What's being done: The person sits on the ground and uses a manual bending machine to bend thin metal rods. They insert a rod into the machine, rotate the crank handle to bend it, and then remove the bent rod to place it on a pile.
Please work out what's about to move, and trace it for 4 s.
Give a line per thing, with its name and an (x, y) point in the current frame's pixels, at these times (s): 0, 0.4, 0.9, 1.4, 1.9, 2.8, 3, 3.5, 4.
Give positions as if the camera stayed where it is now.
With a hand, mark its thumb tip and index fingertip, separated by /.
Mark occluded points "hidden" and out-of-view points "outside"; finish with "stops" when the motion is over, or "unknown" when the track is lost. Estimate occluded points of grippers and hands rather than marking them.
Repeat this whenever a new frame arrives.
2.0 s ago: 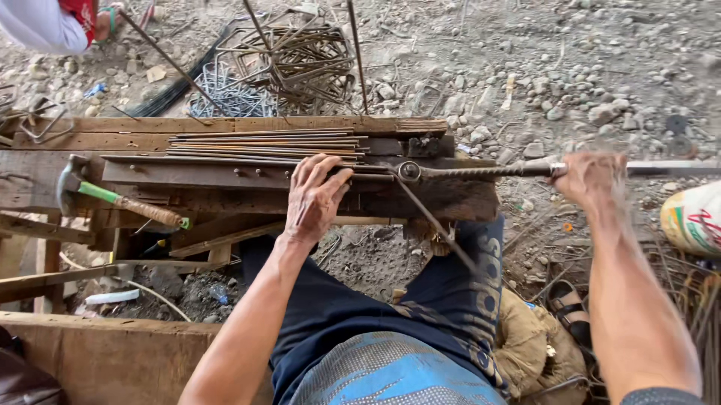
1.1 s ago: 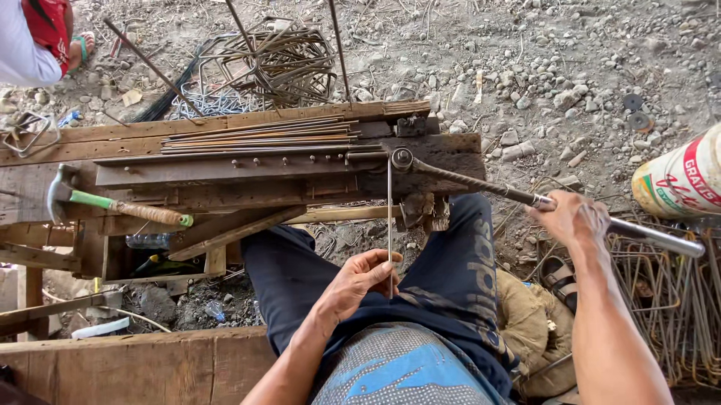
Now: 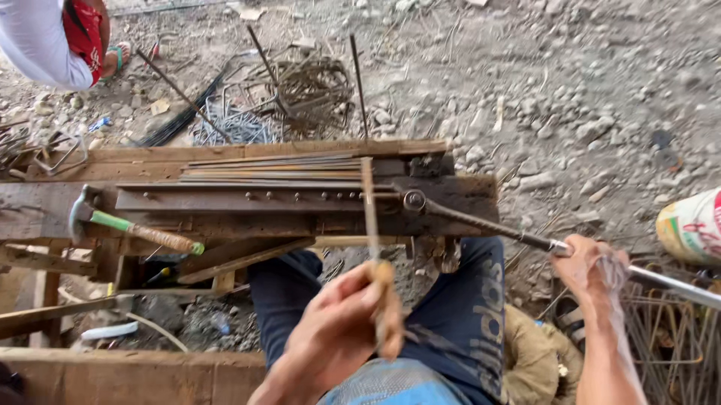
long steel bending lever: (554, 246) (557, 235) (544, 218) (507, 121) (507, 121) (507, 121) (504, 116) (513, 135) (551, 225)
thin metal rod: (373, 236) (332, 227) (342, 225) (366, 211) (392, 192) (402, 190) (403, 191) (405, 196) (404, 210)
left hand: (378, 292)/(389, 288) (368, 305)/(370, 301) (377, 299)/(379, 297) (399, 285)/(398, 283) (355, 225)/(348, 204) (355, 219)/(356, 195) (356, 220)/(357, 195) (355, 221)/(349, 201) (355, 227)/(350, 213)
right hand: (562, 247)/(566, 263) (547, 239)/(563, 246) (484, 235)/(499, 209) (399, 252)/(396, 238) (439, 199)/(434, 198) (445, 173)/(446, 168) (484, 155)/(484, 129) (519, 139)/(513, 134) (540, 230)/(562, 241)

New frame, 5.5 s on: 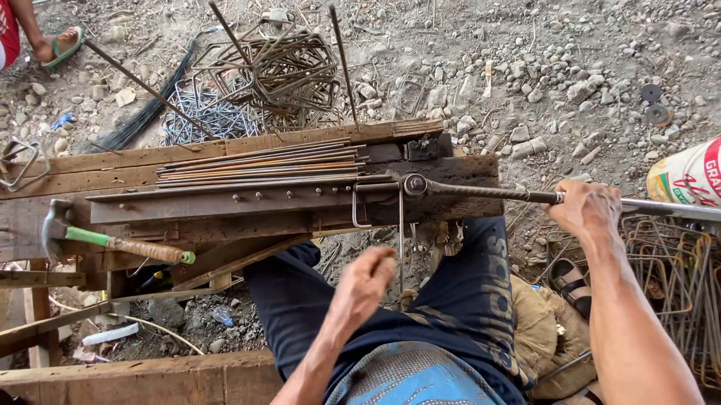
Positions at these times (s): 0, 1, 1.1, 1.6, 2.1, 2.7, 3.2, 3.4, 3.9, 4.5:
long steel bending lever: (558, 198) (555, 200) (556, 199) (549, 175) (530, 132) (502, 103) (507, 110) (508, 108) (555, 192) (551, 255)
thin metal rod: (400, 200) (373, 182) (372, 182) (371, 179) (373, 182) (368, 188) (370, 188) (369, 187) (376, 191) (376, 197)
left hand: (392, 262)/(396, 254) (393, 232)/(392, 218) (398, 227)/(396, 215) (396, 225)/(393, 217) (396, 227)/(400, 206) (389, 227)/(396, 210) (396, 230)/(391, 221) (399, 228)/(389, 233) stops
right hand: (541, 208)/(557, 202) (539, 206)/(555, 206) (538, 207)/(555, 202) (538, 179)/(552, 179) (525, 140)/(536, 141) (498, 119)/(503, 101) (513, 120)/(503, 102) (503, 122)/(508, 107) (528, 198)/(558, 204) (532, 255)/(551, 266)

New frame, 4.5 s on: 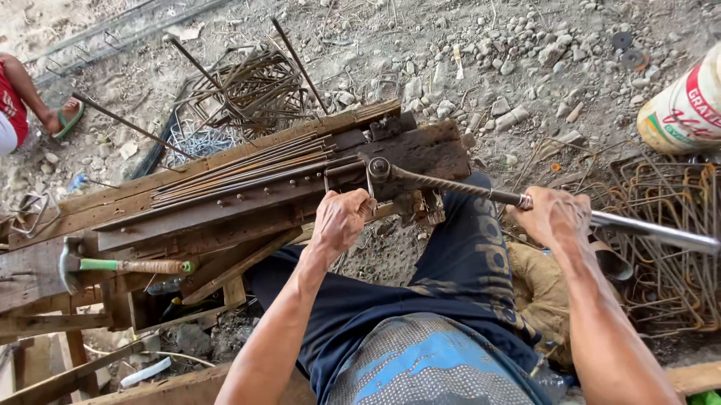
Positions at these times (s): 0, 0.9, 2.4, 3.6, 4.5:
long steel bending lever: (523, 201) (526, 193) (521, 156) (465, 82) (517, 206)
left hand: (375, 202)/(364, 213) (369, 209)/(365, 197) (373, 199)/(357, 177) (375, 203)/(367, 180) (370, 196)/(364, 172)
right hand: (508, 207)/(529, 214) (509, 197)/(528, 202) (506, 158)/(528, 166) (470, 88)/(461, 77) (498, 211)/(532, 217)

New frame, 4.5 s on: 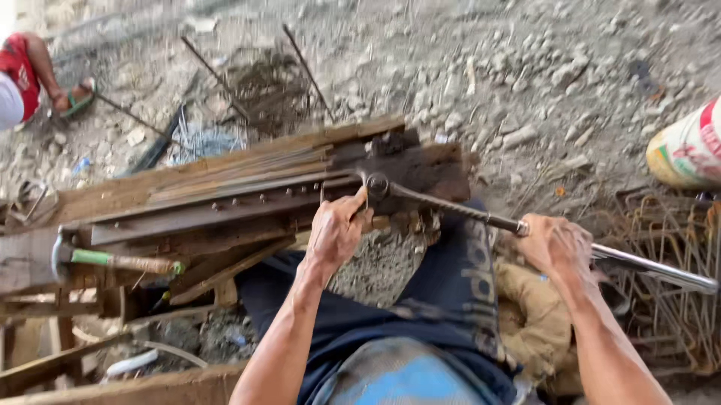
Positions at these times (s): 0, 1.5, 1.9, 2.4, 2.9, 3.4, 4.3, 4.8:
long steel bending lever: (519, 228) (524, 216) (530, 213) (528, 210) (528, 209) (526, 185) (525, 212) (523, 228)
thin metal rod: (345, 190) (304, 138) (301, 152) (331, 163) (338, 176) (344, 186) (347, 195) (348, 192)
left hand: (370, 206)/(366, 182) (280, 133)/(283, 126) (256, 149)/(256, 142) (305, 164)/(305, 155) (313, 184)/(317, 178) (321, 204)/(327, 195) (374, 217)/(363, 213) (374, 215)/(364, 220)
right hand: (499, 231)/(534, 241) (505, 214)/(531, 230) (519, 211)/(537, 224) (517, 210)/(536, 222) (517, 212)/(534, 220) (507, 183)/(534, 198) (517, 218)/(532, 223) (509, 232)/(528, 244)

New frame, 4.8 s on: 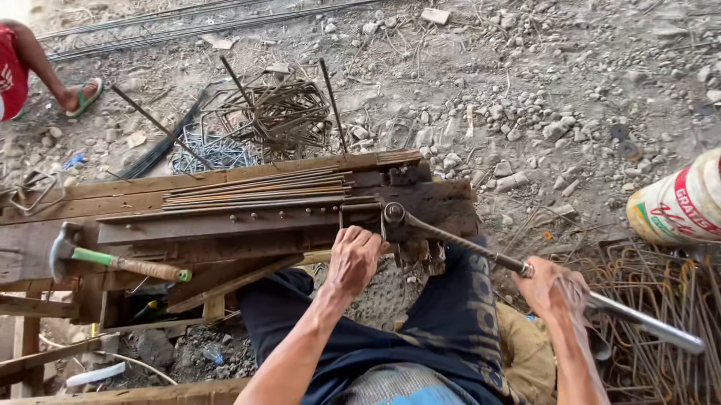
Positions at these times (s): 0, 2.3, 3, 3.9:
long steel bending lever: (525, 270) hidden (532, 256) (524, 208)
thin metal rod: (362, 220) (37, 185) stops
thin metal rod: hidden hidden (258, 192) (279, 205)
left hand: (387, 244)/(377, 249) (164, 195)/(161, 184) (251, 192)/(248, 183) (278, 202)/(279, 196)

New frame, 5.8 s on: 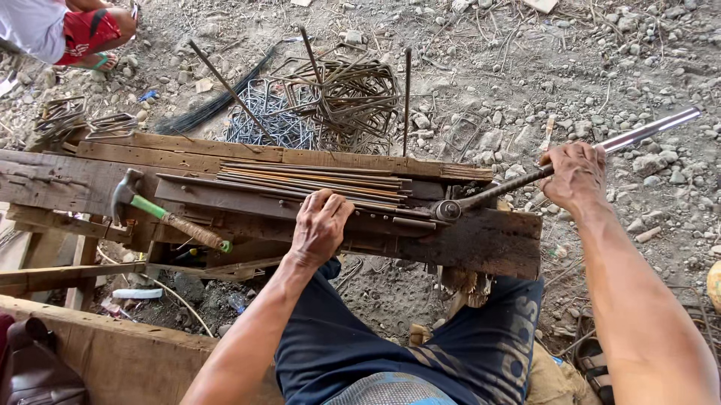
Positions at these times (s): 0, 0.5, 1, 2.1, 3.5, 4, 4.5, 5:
long steel bending lever: (564, 164) (566, 164) (564, 166) (585, 190) (569, 163) stops
thin metal rod: (336, 205) (343, 202) (339, 201) (336, 199) (438, 200) (561, 245) (458, 220) (449, 223)
left hand: (342, 208)/(349, 206) (346, 206)/(350, 207) (340, 206)/(350, 203) (344, 205)/(350, 198) (402, 235)/(406, 233) (438, 288)/(442, 284) (371, 224)/(375, 217) (390, 227)/(393, 216)
right hand: (549, 177)/(545, 166) (570, 168)/(560, 158) (570, 166)/(573, 161) (588, 201)/(596, 192) (510, 264)/(508, 238) (581, 292)/(572, 280) (532, 244)/(524, 242) (521, 242)/(517, 244)

